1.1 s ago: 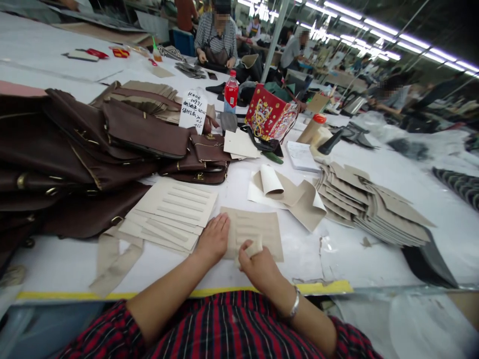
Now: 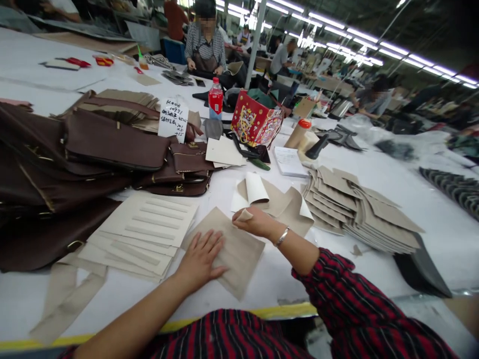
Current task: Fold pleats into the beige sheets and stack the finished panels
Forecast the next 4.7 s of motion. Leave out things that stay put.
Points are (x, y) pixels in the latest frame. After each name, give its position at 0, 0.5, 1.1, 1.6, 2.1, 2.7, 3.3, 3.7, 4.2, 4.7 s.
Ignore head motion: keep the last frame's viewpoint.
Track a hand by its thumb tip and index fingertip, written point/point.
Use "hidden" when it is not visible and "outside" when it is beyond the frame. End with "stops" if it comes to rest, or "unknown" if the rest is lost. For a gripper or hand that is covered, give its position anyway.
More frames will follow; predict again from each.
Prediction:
beige ribbed panel: (225, 250) (231, 254) (231, 254) (230, 255) (232, 255) (228, 256) stops
cream creasing stick: (244, 215) (266, 230) (246, 217) (242, 220) (242, 217) (251, 256) (254, 260) (250, 258) (243, 267) (249, 272)
left hand: (224, 268)/(225, 241) (235, 271)/(229, 239) (233, 281)/(229, 242) (233, 283)/(230, 243) (233, 285)/(230, 243) (233, 286)/(222, 238) (233, 287)/(223, 239) (231, 287)/(222, 238) (218, 287)/(213, 239) (218, 286)/(213, 239)
right hand: (237, 224)/(234, 227) (252, 228)/(248, 230) (240, 219)/(237, 223) (237, 225)/(234, 229) (236, 225)/(236, 230) (241, 255)/(241, 261) (243, 261)/(242, 267) (242, 262)/(245, 270) (232, 264)/(233, 268) (236, 269)/(236, 274)

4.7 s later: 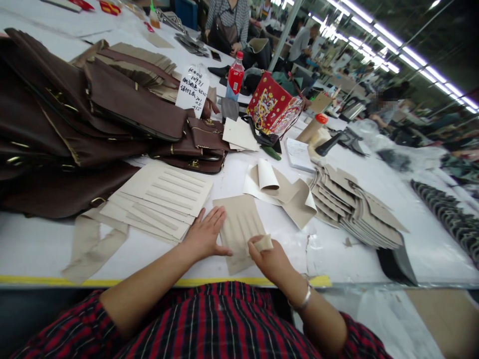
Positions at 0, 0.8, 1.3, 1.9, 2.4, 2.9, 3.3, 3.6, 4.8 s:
beige ribbed panel: (241, 232) (239, 235) (241, 232) (242, 232) (241, 231) (242, 235) (242, 237) (239, 230) (262, 228)
cream creasing stick: (262, 244) (237, 209) (238, 211) (231, 212) (308, 265) (278, 210) (285, 218) (317, 243) (357, 225)
left hand: (231, 254)/(227, 214) (231, 256)/(228, 214) (230, 256)/(226, 211) (217, 224)/(227, 211) (236, 254)/(242, 229) (241, 263)/(248, 236) (246, 265)/(249, 235) (250, 244)/(248, 225) (254, 207)/(250, 203)
right hand: (251, 240)/(249, 245) (232, 214)/(232, 219) (228, 215)/(226, 217) (224, 216)/(225, 223) (291, 256)/(286, 256) (268, 209)/(265, 211) (273, 219)/(269, 223) (306, 238)/(299, 244) (350, 225)/(332, 225)

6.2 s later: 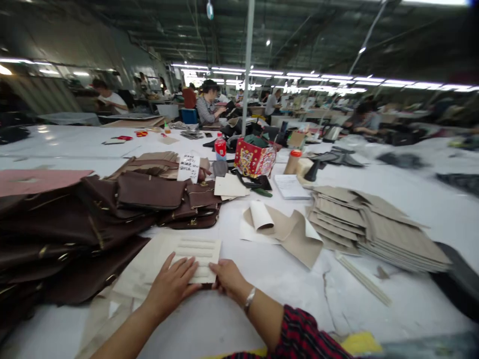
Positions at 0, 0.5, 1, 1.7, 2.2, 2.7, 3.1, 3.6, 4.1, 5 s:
cream backing card with raised strips: (191, 259) (248, 279) (251, 277) hidden hidden hidden hidden hidden hidden hidden
beige adhesive-backed sheet: (266, 218) (266, 219) (262, 213) (271, 282) (255, 273) (250, 278) (248, 275) (248, 275) (248, 275) (253, 279)
left hand: (200, 286)/(203, 263) (263, 285)/(268, 271) (255, 200)/(255, 206) (245, 275)/(248, 265) (241, 279)/(240, 269) (239, 283)/(232, 267) (236, 280)/(229, 266) (235, 282)/(230, 267) (229, 290)/(227, 266) (219, 296)/(228, 269)
right hand: (211, 264)/(209, 274) (281, 229)/(285, 232) (275, 225)/(280, 217) (309, 269)/(300, 269) (300, 298)/(292, 293) (287, 312)/(292, 318) (283, 314)/(290, 320) (282, 314)/(286, 314) (282, 314)/(287, 316) (281, 313)/(288, 318)

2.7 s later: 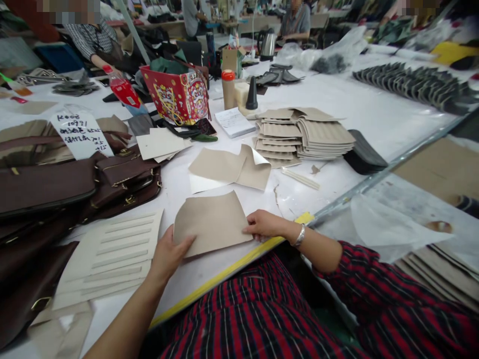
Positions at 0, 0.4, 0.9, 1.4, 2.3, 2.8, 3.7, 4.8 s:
left hand: (194, 234)/(186, 224) (193, 233)/(185, 225) (193, 234)/(185, 225) (190, 243)/(182, 226) (181, 253)/(179, 228) (215, 259)/(230, 246) (248, 237)/(245, 240) (245, 235)/(243, 221)
right hand: (244, 232)/(250, 234) (243, 235)/(250, 236) (243, 235)/(248, 233) (243, 236)/(248, 234) (242, 235)/(249, 236) (243, 236)/(248, 233) (241, 219)/(241, 216) (238, 203)/(237, 203)

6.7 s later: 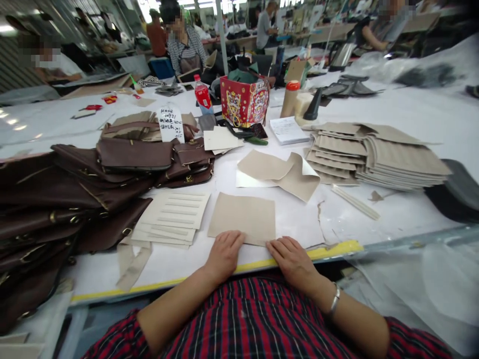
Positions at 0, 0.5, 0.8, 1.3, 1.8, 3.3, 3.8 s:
left hand: (237, 248)/(248, 236) (230, 252)/(242, 241) (219, 250)/(232, 240) (213, 247)/(220, 238) (242, 238)/(240, 232) (236, 215)/(236, 211) (237, 211)/(237, 205)
right hand: (276, 255)/(264, 244) (267, 255)/(255, 243) (259, 254)/(246, 242) (275, 251)/(263, 242) (258, 240)/(251, 234) (255, 217)/(252, 210) (255, 211)/(253, 205)

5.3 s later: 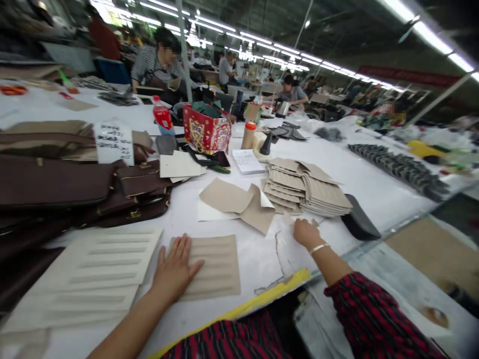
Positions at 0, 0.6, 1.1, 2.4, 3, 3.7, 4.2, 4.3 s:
cream creasing stick: (293, 222) (242, 226) (203, 238) (212, 222) (235, 232) (215, 220) (208, 229) (205, 226)
left hand: (198, 263)/(189, 242) (212, 280)/(207, 252) (163, 278)/(176, 258) (200, 266)/(192, 242) (234, 291)/(229, 261) (207, 285)/(203, 257) stops
right hand: (302, 230)/(300, 225) (232, 228)/(231, 236) (195, 243)/(196, 248) (206, 230)/(208, 237) (228, 238)/(228, 245) (209, 228)/(211, 236) (201, 237)/(205, 244) (201, 237)/(205, 244)

